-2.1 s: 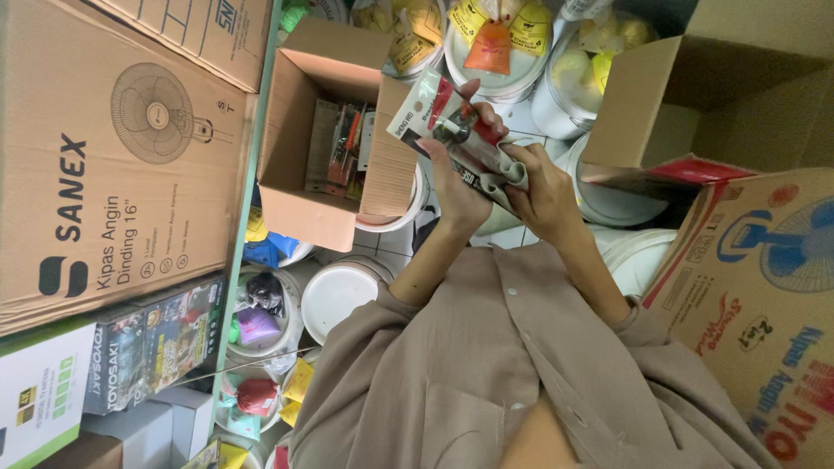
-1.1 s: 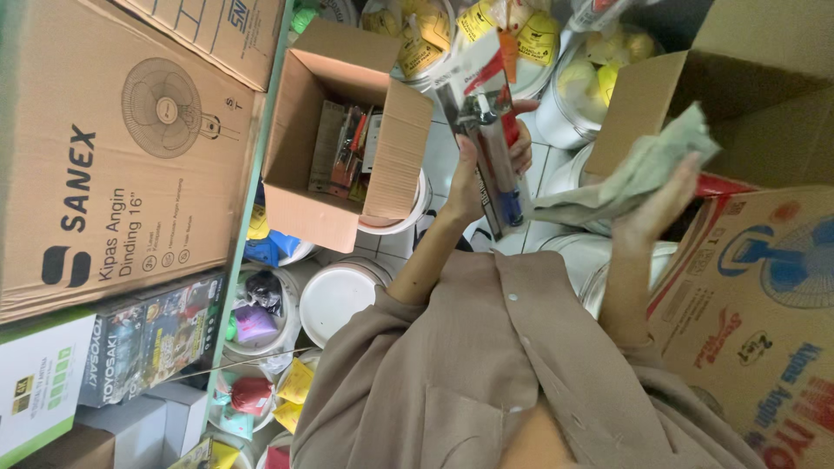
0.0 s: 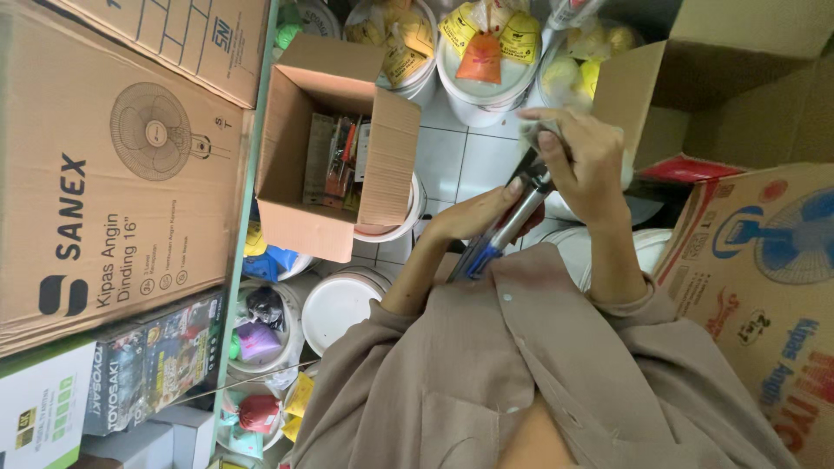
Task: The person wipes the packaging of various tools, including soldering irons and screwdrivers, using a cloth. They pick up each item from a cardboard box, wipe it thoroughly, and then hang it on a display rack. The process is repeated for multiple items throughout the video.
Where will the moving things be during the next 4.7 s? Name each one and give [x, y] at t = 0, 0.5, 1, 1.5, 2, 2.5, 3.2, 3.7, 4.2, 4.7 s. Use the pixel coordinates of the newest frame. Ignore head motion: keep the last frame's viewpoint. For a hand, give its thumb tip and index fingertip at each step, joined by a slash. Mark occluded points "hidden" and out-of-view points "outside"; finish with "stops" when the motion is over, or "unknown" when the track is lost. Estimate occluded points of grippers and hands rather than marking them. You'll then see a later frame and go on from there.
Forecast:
pale green cloth: [545, 133] [625, 117] [592, 123] [574, 115] [597, 93] [460, 72] [516, 92] [550, 120] [523, 90] [479, 166]
silver and blue desoldering pump in card pack: [511, 211] [512, 201] [518, 206] [515, 191] [460, 133] [453, 170] [457, 82] [349, 80] [411, 110] [397, 69]
left hand: [514, 178]/[538, 215] [509, 180]/[545, 199] [527, 183]/[542, 216] [511, 162]/[512, 151] [470, 118]/[492, 95] [472, 123]/[491, 114] [446, 112]/[464, 95] [355, 89]/[363, 85] [408, 107]/[409, 92] [385, 80]/[388, 38]
right hand: [547, 134]/[541, 118] [713, 83]/[657, 86] [611, 105]/[582, 117] [574, 106]/[568, 104] [686, 70]/[648, 47] [466, 62]/[504, 0] [514, 104]/[597, 58] [610, 93]/[582, 67] [531, 80]/[514, 88] [455, 146]/[462, 122]

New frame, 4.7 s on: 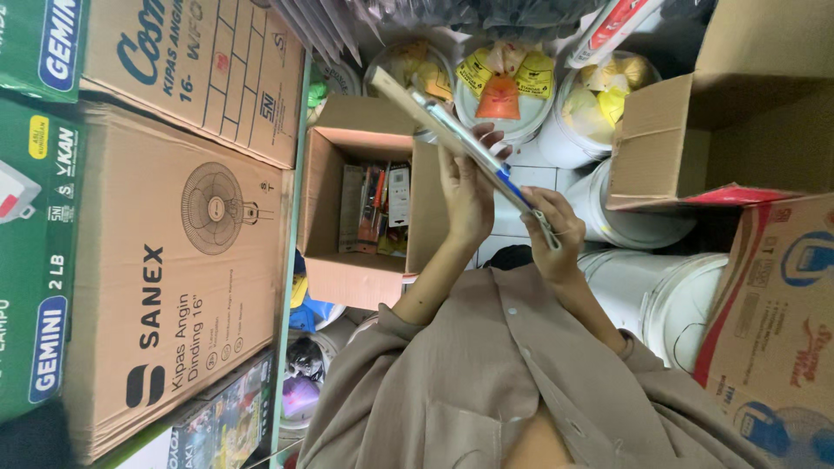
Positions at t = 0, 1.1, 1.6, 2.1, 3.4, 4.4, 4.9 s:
pale green cloth: [547, 229] outside outside outside outside outside outside
silver and blue desoldering pump in card pack: [463, 146] outside outside outside outside hidden hidden
left hand: [459, 161]/[449, 115] outside outside outside outside outside outside
right hand: [521, 211]/[527, 189] outside outside outside outside outside outside

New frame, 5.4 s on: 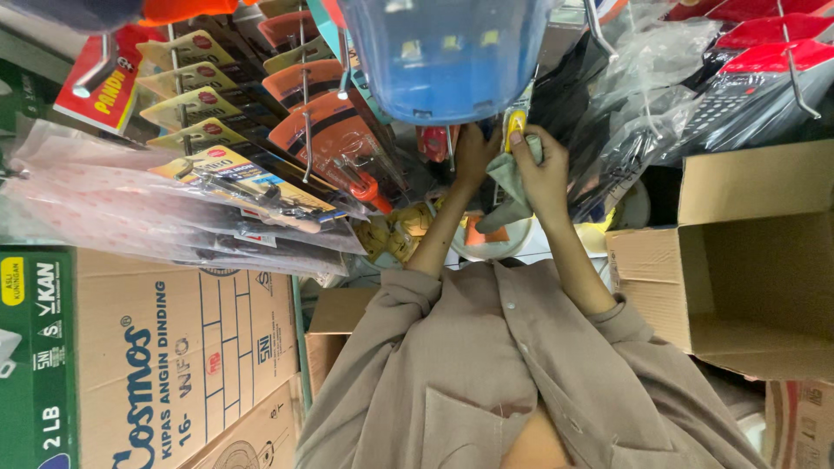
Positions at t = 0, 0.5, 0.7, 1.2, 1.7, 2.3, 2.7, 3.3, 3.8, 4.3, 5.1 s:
pale green cloth: [509, 182] [502, 151] [502, 147] [503, 173] [560, 318] outside outside outside outside outside outside
blue and black cutter pack with yellow top and white back: [406, 369] [406, 369] [406, 369] [406, 369] [406, 369] [406, 369] [406, 369] [406, 369] [406, 369] [365, 387] outside
yellow Deli utility knife pack: [516, 124] [497, 123] [499, 112] [503, 89] [503, 89] hidden hidden hidden hidden hidden hidden
left hand: [503, 126]/[477, 111] [498, 158]/[471, 122] [497, 171]/[478, 142] [486, 178]/[483, 157] [492, 289]/[501, 279] outside outside [399, 429]/[404, 425] [395, 416]/[402, 409] [348, 433]/[355, 422] outside
right hand: [514, 134]/[512, 136] [506, 114]/[504, 115] [506, 104]/[504, 95] [501, 134]/[511, 115] [567, 291]/[562, 271] outside outside outside outside outside outside

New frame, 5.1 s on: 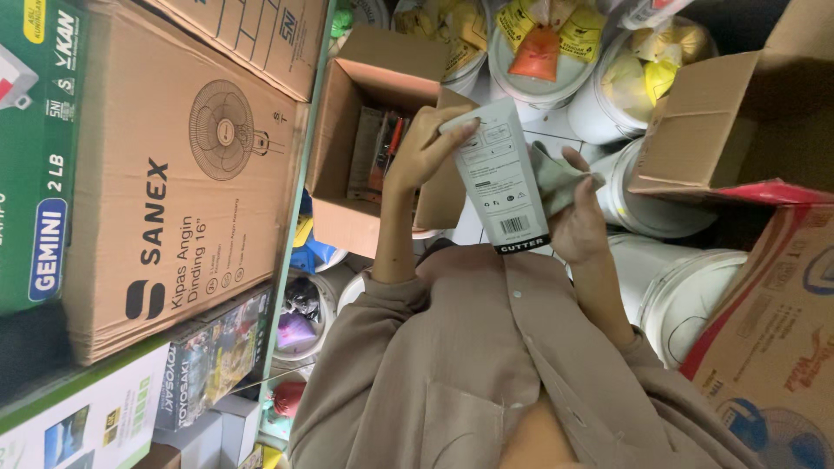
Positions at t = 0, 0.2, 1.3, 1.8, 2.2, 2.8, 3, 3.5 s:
pale green cloth: [555, 180] [579, 201] [597, 116] [670, 86] [764, 89] [647, 109] [662, 94] [627, 158]
blue and black cutter pack with yellow top and white back: [498, 176] [541, 180] [583, 151] [591, 155] [600, 132] [583, 140] [584, 142] [586, 121]
left hand: [465, 130]/[470, 134] [528, 131]/[529, 132] [575, 126]/[593, 127] [624, 142]/[620, 129] [611, 156]/[601, 147] [591, 148]/[597, 153] [583, 147]/[585, 164] [591, 142]/[588, 158]
right hand: [592, 182]/[566, 155] [549, 192]/[562, 160] [566, 134]/[609, 59] [676, 50]/[659, 76] outside/[807, 41] [626, 123]/[654, 77] [660, 107]/[647, 88] [616, 167]/[638, 128]

